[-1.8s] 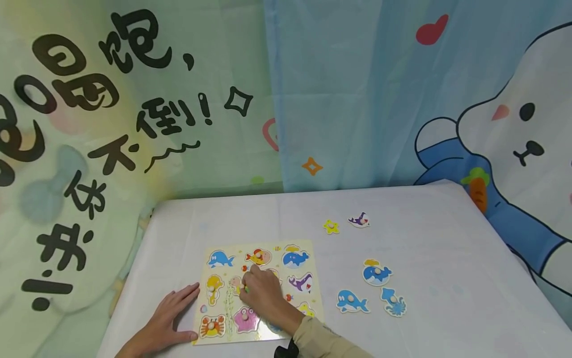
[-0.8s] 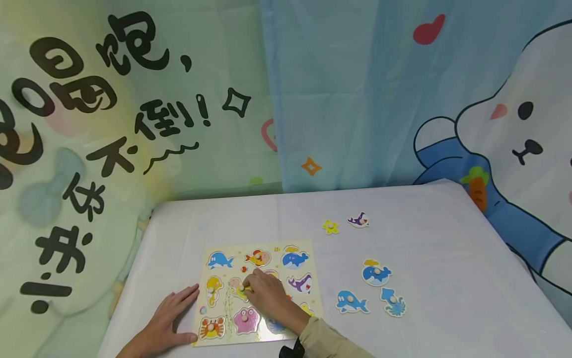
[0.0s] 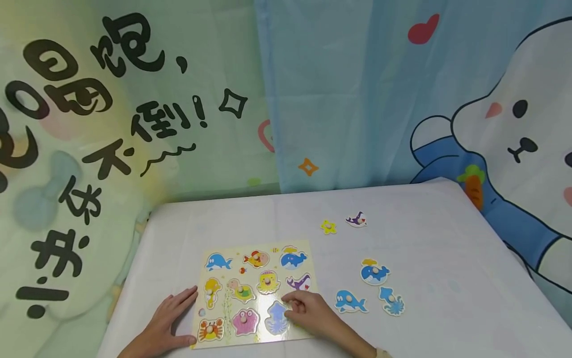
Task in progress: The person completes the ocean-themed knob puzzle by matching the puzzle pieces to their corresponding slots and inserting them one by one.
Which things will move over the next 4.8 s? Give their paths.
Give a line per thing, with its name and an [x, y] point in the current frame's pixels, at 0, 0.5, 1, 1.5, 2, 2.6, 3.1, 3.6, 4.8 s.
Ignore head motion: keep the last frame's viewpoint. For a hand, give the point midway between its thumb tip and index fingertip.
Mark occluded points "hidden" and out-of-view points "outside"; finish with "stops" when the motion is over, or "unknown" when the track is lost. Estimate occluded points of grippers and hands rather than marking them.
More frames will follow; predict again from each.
purple shark puzzle piece: [356, 221] [356, 221] [356, 221] [356, 221] [356, 220] [321, 250] [298, 285] stops
right hand: [294, 301] [339, 264] [369, 218] [368, 218] [368, 218] [337, 247] [312, 279] [311, 283] [321, 274]

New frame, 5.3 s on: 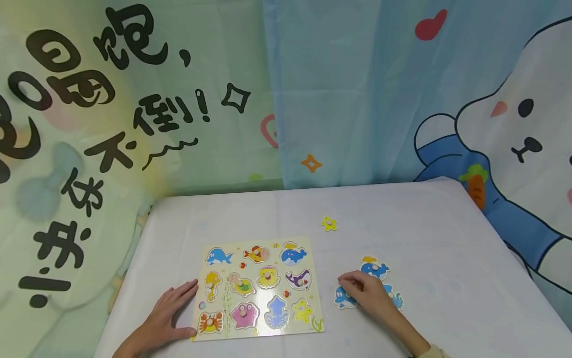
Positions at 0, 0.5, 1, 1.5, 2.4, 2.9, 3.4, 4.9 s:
light blue dolphin puzzle piece: [346, 297] [349, 297] [348, 297] [349, 297] [329, 287] [279, 267] [230, 256] [217, 255]
right hand: [348, 277] [353, 290] [356, 291] [356, 291] [337, 280] [291, 262] [245, 252] [233, 251]

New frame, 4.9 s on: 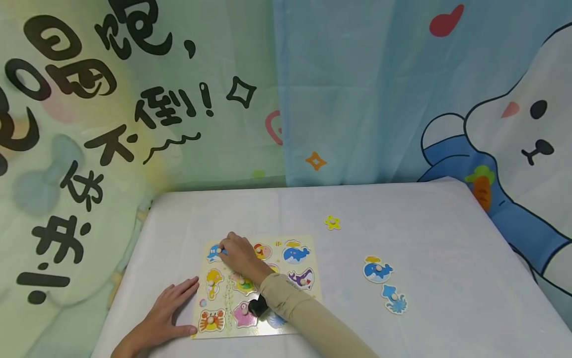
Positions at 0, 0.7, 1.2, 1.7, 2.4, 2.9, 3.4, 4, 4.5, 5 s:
blue spouting whale puzzle piece: [378, 271] [378, 271] [378, 271] [378, 271] [378, 271] [378, 271] [378, 270] [378, 270] [374, 269] [333, 253]
right hand: [235, 249] [239, 250] [249, 239] [307, 220] [370, 211] [385, 266] [385, 266] [385, 265] [381, 265] [342, 249]

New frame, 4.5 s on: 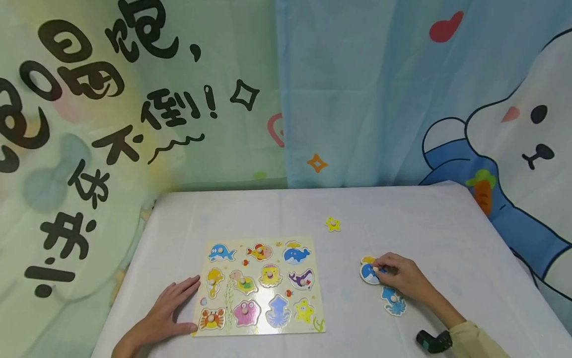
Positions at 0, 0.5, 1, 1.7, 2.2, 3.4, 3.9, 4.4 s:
blue spouting whale puzzle piece: [374, 271] [333, 254] [296, 255] stops
right hand: [381, 267] [342, 250] [307, 251] [307, 251] [307, 250] [337, 230] [343, 222] [340, 227]

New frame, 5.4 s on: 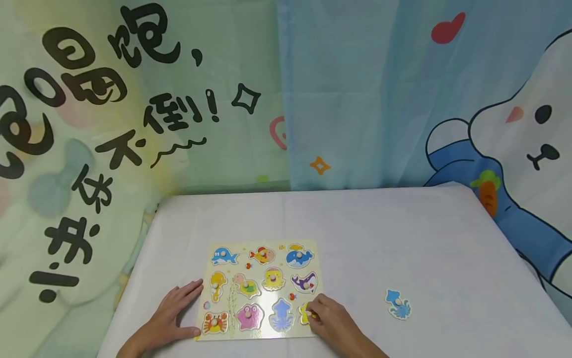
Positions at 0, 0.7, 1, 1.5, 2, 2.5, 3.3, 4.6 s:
blue squid puzzle piece: [398, 304] [398, 304] [398, 304] [398, 304] [398, 304] [397, 304] [397, 303] [294, 313]
right hand: [318, 309] [317, 312] [316, 312] [319, 313] [352, 301] [403, 294] [404, 298] [307, 307]

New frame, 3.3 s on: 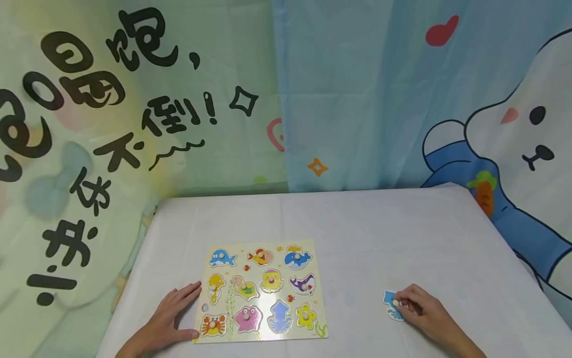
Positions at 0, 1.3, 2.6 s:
blue squid puzzle piece: [395, 304] [292, 315] [280, 316]
right hand: [402, 299] [305, 308] [294, 310]

